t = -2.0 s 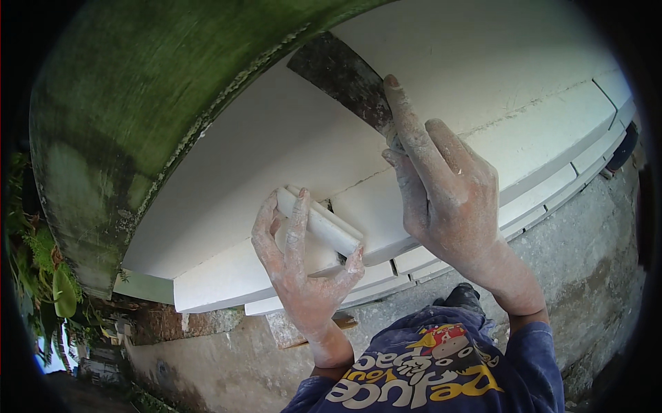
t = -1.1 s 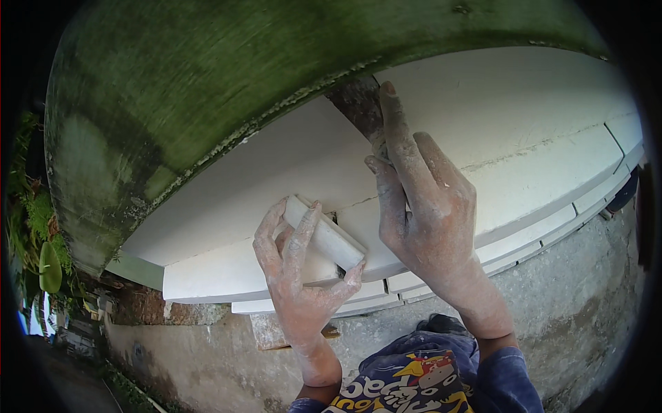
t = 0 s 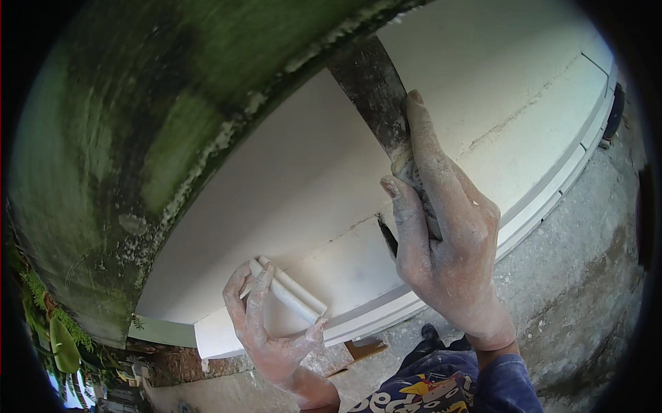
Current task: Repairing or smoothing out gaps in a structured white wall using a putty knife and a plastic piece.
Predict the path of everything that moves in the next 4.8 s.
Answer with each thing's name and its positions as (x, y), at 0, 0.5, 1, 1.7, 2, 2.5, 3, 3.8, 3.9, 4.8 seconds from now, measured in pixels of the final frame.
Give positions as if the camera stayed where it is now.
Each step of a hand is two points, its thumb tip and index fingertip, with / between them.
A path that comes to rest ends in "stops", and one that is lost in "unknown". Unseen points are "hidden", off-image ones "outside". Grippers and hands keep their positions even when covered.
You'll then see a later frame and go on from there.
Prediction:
metal putty knife: (394, 139) (373, 134) (370, 143) (411, 128) (408, 121) (410, 123) (417, 130) (412, 116) (411, 139) (442, 101)
right hand: (405, 187)/(409, 105) (382, 187)/(395, 105) (384, 195)/(394, 109) (425, 165)/(420, 93) (415, 153)/(416, 83) (417, 149)/(417, 80) (418, 161)/(428, 88) (421, 160)/(432, 90) (416, 165)/(427, 95) (442, 139)/(449, 71)

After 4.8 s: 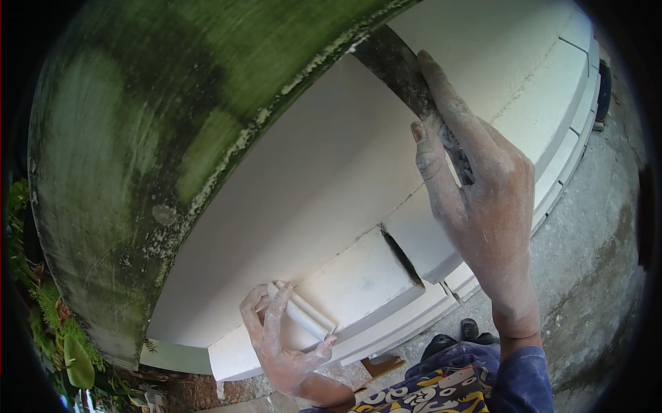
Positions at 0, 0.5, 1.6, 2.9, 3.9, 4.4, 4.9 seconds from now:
metal putty knife: (424, 105) (371, 162) (360, 161) (360, 166) (341, 163) (337, 172) (330, 185)
right hand: (429, 141)/(427, 77) (388, 181)/(379, 112) (376, 192)/(367, 120) (374, 188)/(362, 114) (356, 195)/(352, 126) (349, 202)/(347, 130) (338, 211)/(339, 141)

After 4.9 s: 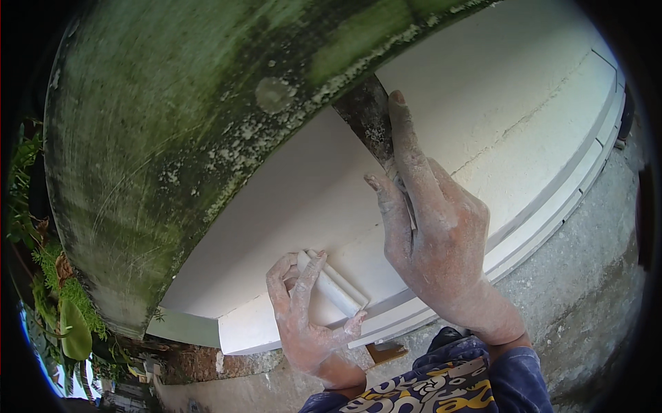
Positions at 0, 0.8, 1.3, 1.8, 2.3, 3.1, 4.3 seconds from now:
metal putty knife: (383, 150) (376, 150) (392, 167) (346, 301) (319, 332) (355, 173) (364, 156)
white curved plastic piece: (333, 284) (333, 281) (337, 286) (351, 374) (327, 375) (299, 334) (320, 322)
left hand: (369, 314)/(318, 257) (363, 309)/(316, 253) (367, 316)/(322, 260) (360, 344)/(361, 294) (327, 344)/(337, 311) (337, 362)/(297, 307) (354, 339)/(327, 298)
right hand: (386, 178)/(398, 105) (386, 186)/(392, 106) (401, 207)/(413, 130) (370, 341)/(356, 296) (336, 390)/(340, 338) (376, 225)/(382, 163) (390, 208)/(390, 144)

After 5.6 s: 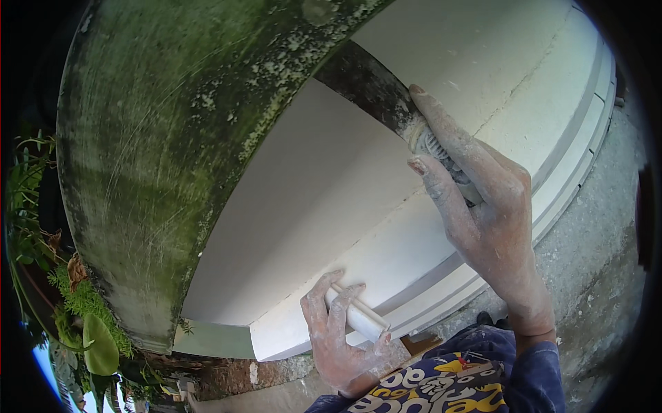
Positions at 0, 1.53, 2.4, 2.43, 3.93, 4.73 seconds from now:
metal putty knife: (403, 122) (462, 49) (437, 60) (439, 54) (370, 329) (429, 325)
white curved plastic piece: (358, 314) (373, 294) (390, 284) (392, 280) (379, 362) (414, 349)
left hand: (394, 324)/(363, 285) (411, 298)/(364, 267) (423, 285)/(382, 255) (425, 284)/(384, 255) (349, 365)/(416, 352) (428, 352)/(438, 339)
right hand: (429, 165)/(420, 99) (494, 109)/(481, 51) (481, 115)/(462, 61) (480, 112)/(461, 59) (415, 358)/(385, 331) (407, 371)/(430, 316)

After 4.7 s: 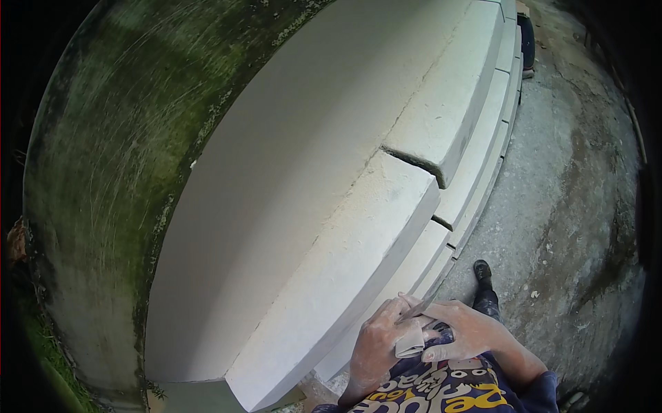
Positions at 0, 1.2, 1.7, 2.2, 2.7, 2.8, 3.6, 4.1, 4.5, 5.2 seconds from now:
metal putty knife: (414, 312) (246, 397) (346, 326) (409, 264) (422, 245) (430, 239) (444, 244) stops
white curved plastic piece: (410, 340) (281, 99) (358, 14) (325, 30) (305, 73) (356, 8) (279, 51) (289, 57) (330, 27) (354, 4)
left hand: (426, 337)/(429, 320) (239, 409)/(270, 405) (386, 362)/(387, 351) (424, 277)/(426, 271) (421, 265)/(429, 253) (426, 262)/(433, 252) (440, 267)/(445, 254) (436, 270)/(442, 256) (437, 270)/(447, 255) (440, 270)/(448, 258)
right hand: (415, 360)/(410, 304) (273, 104)/(292, 46) (341, 36)/(370, 4) (290, 56)/(322, 15) (283, 85)/(304, 47) (296, 61)/(320, 28) (263, 91)/(287, 49) (279, 61)/(293, 34) (275, 86)/(296, 39) (299, 53)/(319, 15)

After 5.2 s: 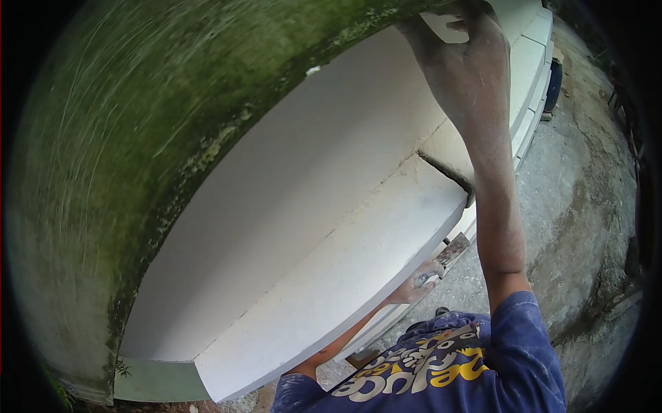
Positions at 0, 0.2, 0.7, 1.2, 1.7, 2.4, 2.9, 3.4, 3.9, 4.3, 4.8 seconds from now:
metal putty knife: (440, 263) (435, 263) (439, 257) (428, 261) (434, 255) (420, 246) (422, 245) (419, 246) (428, 244) (415, 248) (411, 249)
white curved plastic piece: (434, 9) (343, 75) (448, 10) (344, 79) (436, 13) (378, 40) (429, 13) (409, 36) (465, 12) (411, 25) (426, 19)
left hand: (430, 286)/(440, 275) (428, 284)/(437, 273) (429, 277)/(437, 267) (425, 277)/(432, 266) (429, 272)/(436, 262) (419, 262)/(426, 253) (419, 263)/(426, 253) (419, 263)/(425, 254) (423, 264)/(428, 255) (416, 265)/(420, 259) (411, 265)/(416, 260)
right hand: (367, 36)/(395, 7) (318, 92)/(347, 37) (391, 32)/(418, 8) (331, 91)/(353, 48) (391, 30)/(411, 9) (372, 53)/(391, 19) (389, 31)/(408, 11) (398, 47)/(413, 27) (422, 22)/(440, 10) (388, 40)/(403, 25) (394, 50)/(407, 18)

